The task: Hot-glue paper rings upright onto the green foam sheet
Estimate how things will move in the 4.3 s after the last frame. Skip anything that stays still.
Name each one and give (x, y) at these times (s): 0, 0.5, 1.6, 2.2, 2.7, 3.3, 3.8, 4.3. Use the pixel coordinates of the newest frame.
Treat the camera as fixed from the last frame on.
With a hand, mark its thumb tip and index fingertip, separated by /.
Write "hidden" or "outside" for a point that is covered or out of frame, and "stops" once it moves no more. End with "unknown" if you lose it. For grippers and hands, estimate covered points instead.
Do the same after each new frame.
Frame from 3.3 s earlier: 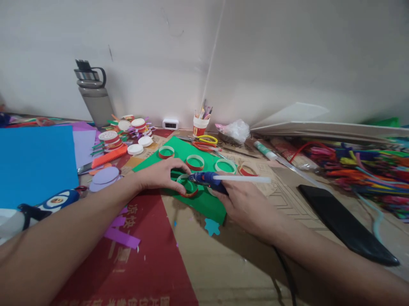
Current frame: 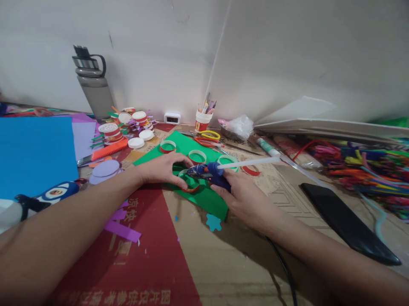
blue hot glue gun: (212, 172) (210, 173) (214, 176) (218, 172) (224, 166) (244, 147) (247, 146) (252, 142)
left hand: (187, 188)/(193, 167) (187, 189)/(191, 171) (187, 188)/(191, 171) (187, 187)/(191, 171) (189, 155)/(186, 159) (164, 149)/(161, 144) (162, 150)/(154, 145) (161, 151)/(157, 147)
right hand: (213, 182)/(209, 178) (211, 184)/(208, 181) (215, 183)/(208, 180) (218, 182)/(214, 178) (223, 178)/(221, 172) (237, 156)/(230, 153) (239, 153)/(237, 154) (243, 152)/(239, 151)

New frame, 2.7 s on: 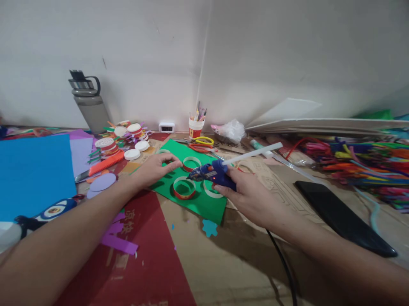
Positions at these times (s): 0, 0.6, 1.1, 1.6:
blue hot glue gun: (216, 172) (233, 152) (237, 151) (241, 148)
left hand: (182, 164)/(180, 168) (160, 159)/(157, 154) (158, 160)/(150, 156) (158, 161)/(153, 157)
right hand: (216, 183)/(214, 178) (227, 162)/(221, 159) (230, 159)/(228, 159) (232, 157)/(229, 156)

